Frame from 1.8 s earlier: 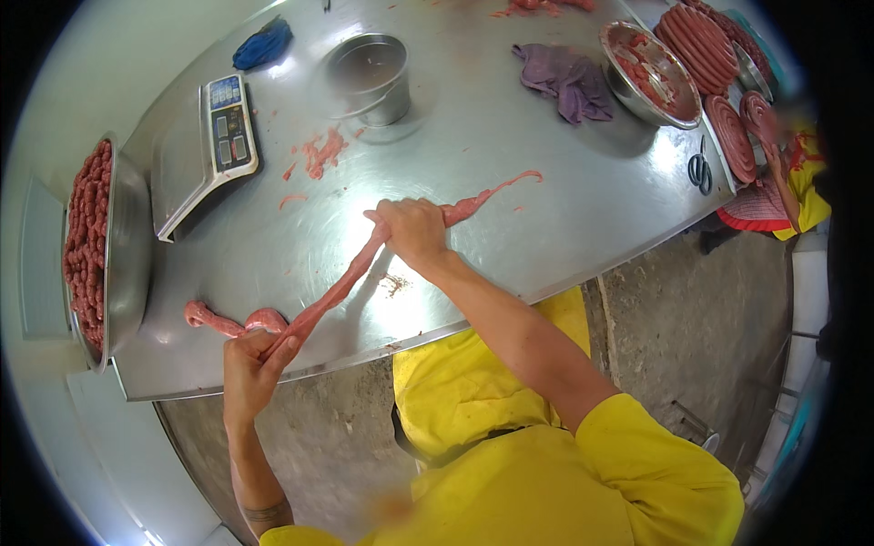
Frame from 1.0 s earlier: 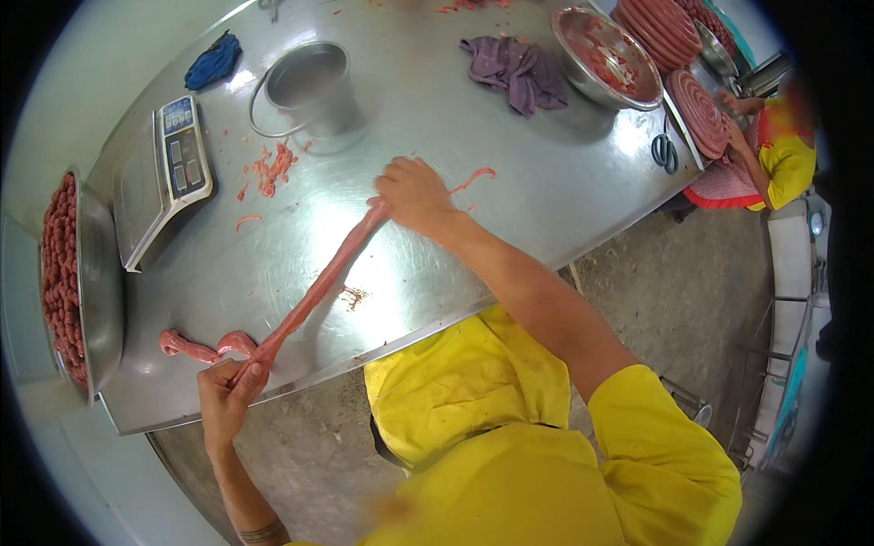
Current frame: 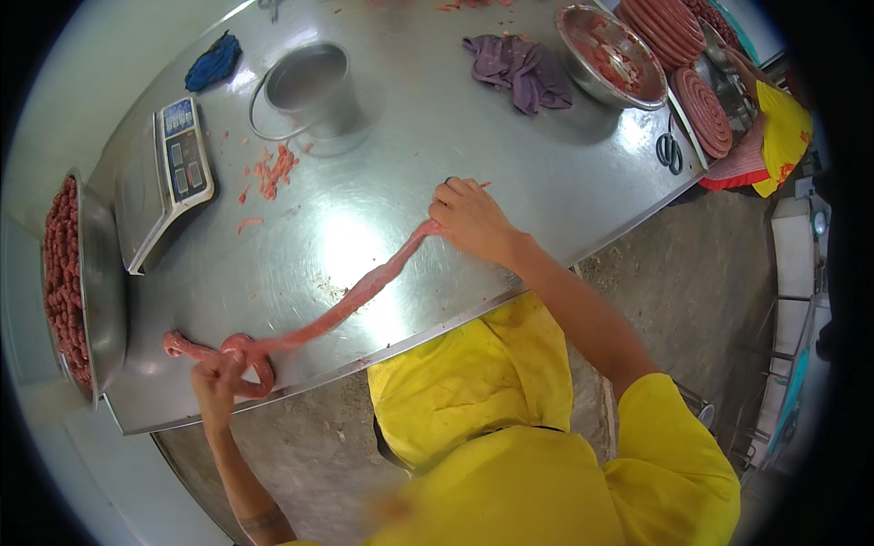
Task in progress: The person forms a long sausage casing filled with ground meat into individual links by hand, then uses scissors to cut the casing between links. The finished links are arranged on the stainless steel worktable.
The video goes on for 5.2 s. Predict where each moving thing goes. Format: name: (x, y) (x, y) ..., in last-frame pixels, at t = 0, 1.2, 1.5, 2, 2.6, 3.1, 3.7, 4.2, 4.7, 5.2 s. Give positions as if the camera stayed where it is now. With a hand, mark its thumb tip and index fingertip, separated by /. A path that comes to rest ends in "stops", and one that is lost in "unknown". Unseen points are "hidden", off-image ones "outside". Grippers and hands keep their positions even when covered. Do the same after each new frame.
long pink stuffed sausage: (317, 328) (351, 175) (332, 189) (333, 189) (379, 169) (379, 169) (308, 222) (282, 239) (276, 241) (283, 234)
dark-handled scissors: (669, 146) (669, 146) (669, 146) (669, 146) (669, 146) (661, 145) (648, 147) (630, 199) (477, 295) (592, 197)
left hand: (234, 350)/(233, 355) (435, 171)/(424, 161) (425, 212)/(452, 224) (448, 268)/(454, 281) (604, 30)/(603, 28) (499, 102)/(491, 84) (448, 207)/(410, 167) (438, 213)/(422, 202) (410, 271)/(410, 269) (274, 182)/(274, 176)
right hand: (432, 224)/(434, 218) (473, 246)/(471, 246) (466, 245)/(468, 243) (411, 183)/(410, 164) (549, 129)/(550, 120) (659, 153)/(673, 160) (642, 164)/(655, 166) (607, 225)/(610, 209) (503, 278)/(498, 318) (591, 214)/(593, 211)

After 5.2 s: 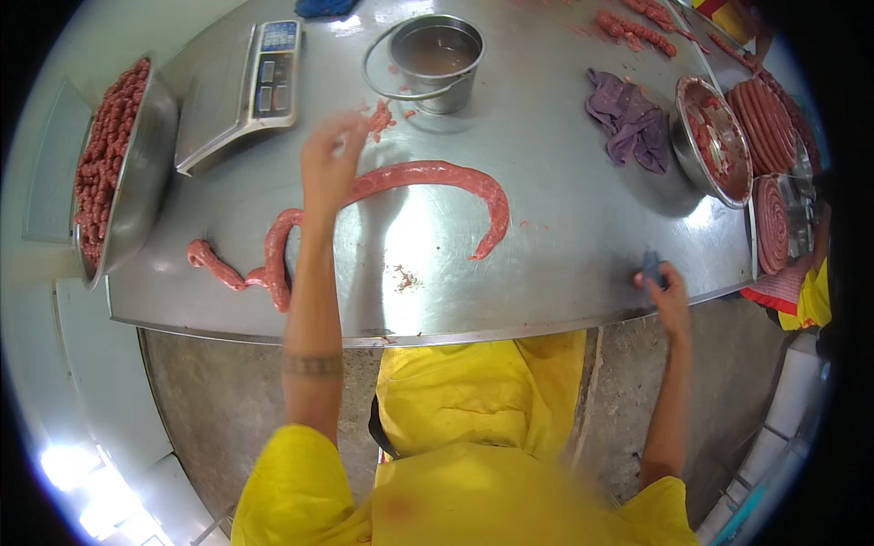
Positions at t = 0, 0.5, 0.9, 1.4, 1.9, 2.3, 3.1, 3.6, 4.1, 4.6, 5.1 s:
dark-handled scissors: (651, 266) (695, 243) stops
thin white string: hidden hidden hidden (463, 360) (558, 339) (560, 357) (512, 307) (490, 286) (507, 294) (552, 266) (491, 260)
left hand: (365, 135)/(366, 129) (299, 178)/(291, 173) (474, 254)/(466, 239) (479, 269)/(474, 266) (477, 338)/(479, 345) (489, 349)/(488, 351) (468, 223)/(468, 209) (475, 273)/(475, 262) (484, 264)/(475, 271) (466, 264)/(461, 256) (487, 256)/(474, 246)
right hand: (643, 281)/(646, 278) (646, 269)/(645, 260) (450, 366)/(446, 364) (499, 365)/(502, 358) (638, 342)/(641, 342) (643, 374)/(646, 348) (535, 370)/(536, 365) (500, 291)/(499, 275) (535, 313)/(526, 311) (613, 282)/(608, 281) (510, 268)/(499, 261)

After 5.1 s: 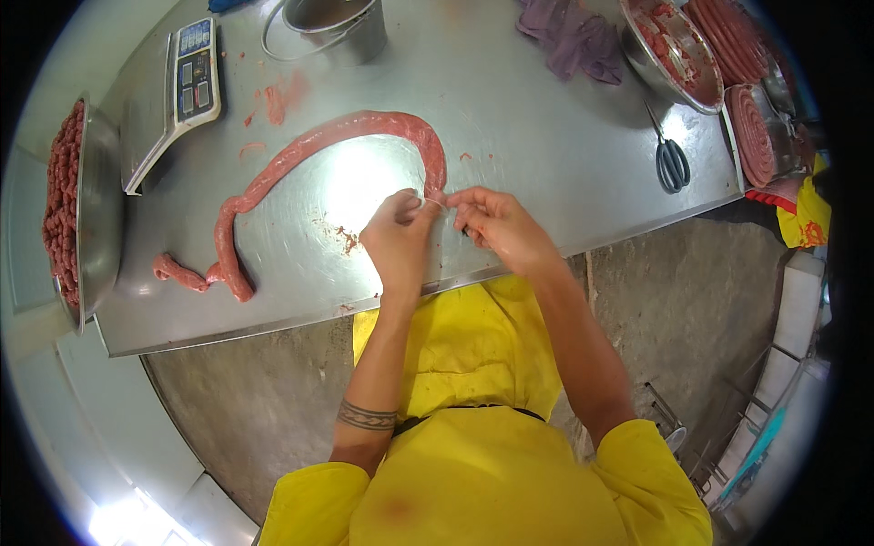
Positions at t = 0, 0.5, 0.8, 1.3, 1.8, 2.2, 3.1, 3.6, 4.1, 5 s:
long pink stuffed sausage: (296, 152) (300, 147) (297, 150) (294, 152) (287, 157) (291, 155) (288, 158) stops
thin white string: (437, 203) (464, 227) (485, 215) (494, 195) (398, 214) (443, 241) (459, 223) (429, 247) (488, 215) (483, 232)
left hand: (431, 199)/(418, 192) (432, 203)/(430, 219) (428, 213)/(414, 224) (420, 211)/(407, 218) (387, 207)/(392, 186) (422, 218)/(417, 217) (397, 226)/(390, 221) (407, 224)/(396, 213) (418, 233)/(412, 238) (413, 237)/(419, 242)
right hand: (459, 208)/(447, 202) (505, 243)/(496, 249) (550, 199)/(545, 205) (546, 191)/(543, 199) (432, 198)/(420, 182) (466, 257)/(453, 258) (510, 223)/(510, 227) (445, 258)/(435, 263) (550, 216)/(549, 220) (543, 240)/(545, 239)

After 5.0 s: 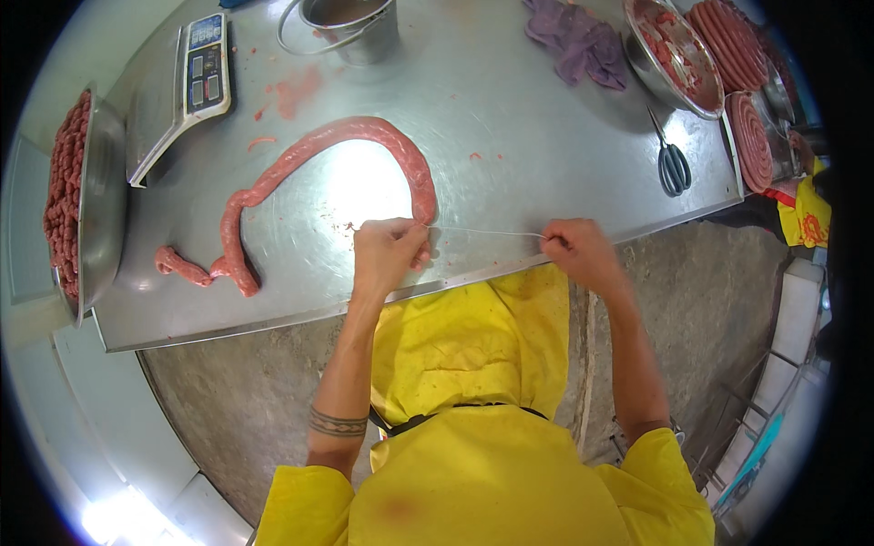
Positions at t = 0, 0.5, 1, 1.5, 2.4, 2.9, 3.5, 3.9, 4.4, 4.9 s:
long pink stuffed sausage: (295, 156) (307, 147) (285, 164) (274, 171) (283, 177) (371, 218) (405, 159) (414, 172) (416, 195) (423, 190)
dark-handled scissors: (671, 160) (664, 157) (634, 185) (419, 281) (710, 153) stops
thin white string: (489, 232) (505, 249) (505, 249) (505, 249) (505, 249) (505, 249) (505, 249) (505, 249) (505, 249) (548, 244)
left hand: (422, 234)/(428, 239) (387, 254)/(372, 235) (397, 247)/(399, 255) (388, 252)/(387, 258) (274, 211)/(253, 213) (295, 236)/(278, 249) (397, 183)/(389, 170) (416, 214)/(404, 198) (408, 229)/(399, 210) (400, 237)/(392, 216)
right hand: (549, 240)/(550, 239) (669, 163)/(672, 155) (616, 202)/(624, 200) (434, 289)/(452, 316) (486, 177)/(492, 159) (553, 158)/(546, 151) (559, 156)/(557, 131) (371, 198)/(355, 163) (483, 138)/(477, 98) (459, 144)/(451, 104)

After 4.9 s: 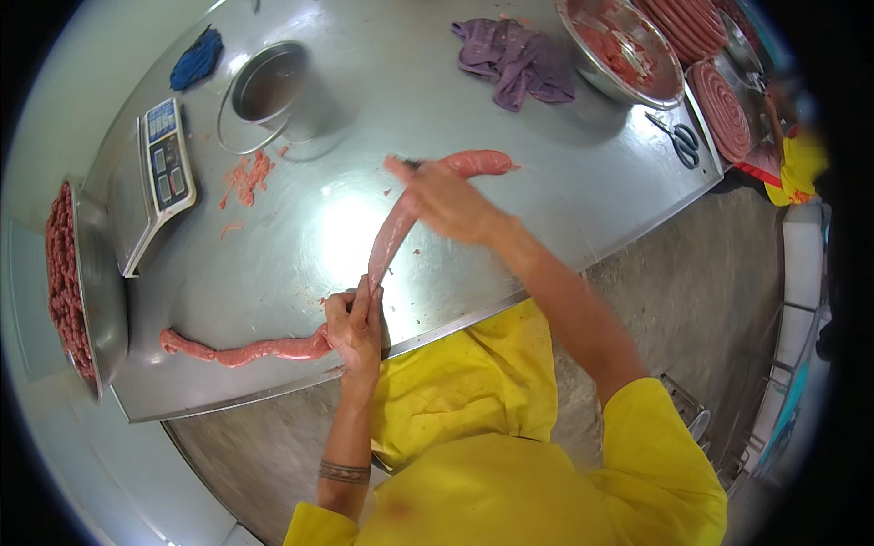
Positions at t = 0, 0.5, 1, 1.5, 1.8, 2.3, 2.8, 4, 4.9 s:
long pink stuffed sausage: (380, 259) (383, 242) (385, 238) (423, 194) (385, 291) stops
thin white string: (522, 280) (562, 261) (586, 248) (592, 260) (556, 202) stops
left hand: (375, 296)/(363, 279) (501, 170)/(499, 138) (502, 162)/(508, 150) (513, 170)/(521, 149) (584, 355)/(608, 293) (581, 336)/(594, 317) (511, 361)/(521, 354) (476, 360)/(486, 348) (488, 324)/(489, 317)
right hand: (410, 202)/(395, 163) (530, 160)/(551, 121) (669, 336)/(668, 322) (747, 346)/(735, 309) (694, 340)/(659, 283) (711, 351)/(678, 302) (643, 355)/(560, 288) (583, 345)/(504, 291) (563, 354)/(543, 270)

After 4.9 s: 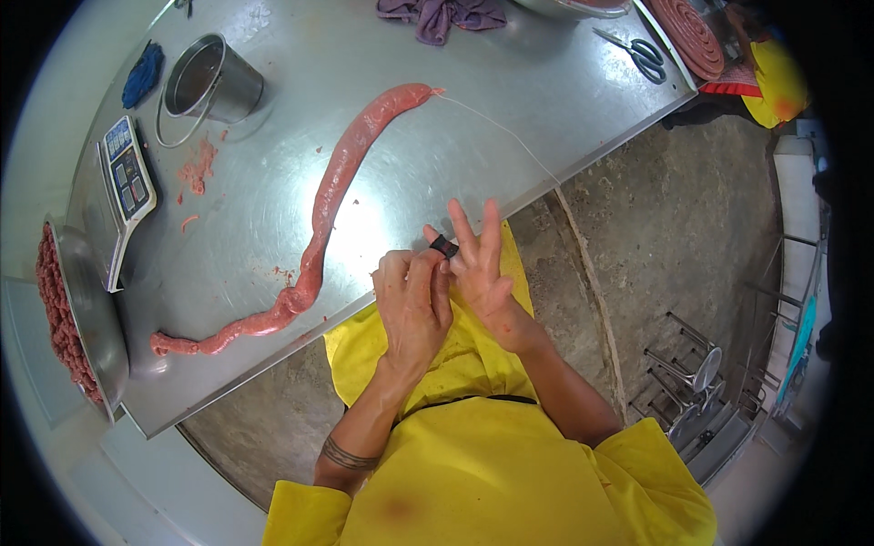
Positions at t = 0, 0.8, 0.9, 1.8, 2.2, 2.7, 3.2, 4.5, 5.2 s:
long pink stuffed sausage: (317, 246) (317, 246) (317, 246) (317, 246) (317, 246) (317, 246) (317, 246) (288, 245) (311, 205)
left hand: (441, 266)/(439, 258) (430, 286)/(441, 283) (429, 288)/(442, 288) (433, 275)/(428, 269) (433, 279)/(438, 271) (421, 275)/(431, 270) (443, 290)/(451, 285) (209, 339)/(199, 338) (317, 252)/(298, 234)
right hand: (516, 285)/(488, 198) (557, 242)/(470, 204) (555, 244)/(470, 205) (535, 272)/(489, 198) (482, 316)/(474, 215) (563, 244)/(485, 204) (553, 242)/(469, 207) (421, 107)/(414, 82) (411, 101)/(408, 67)

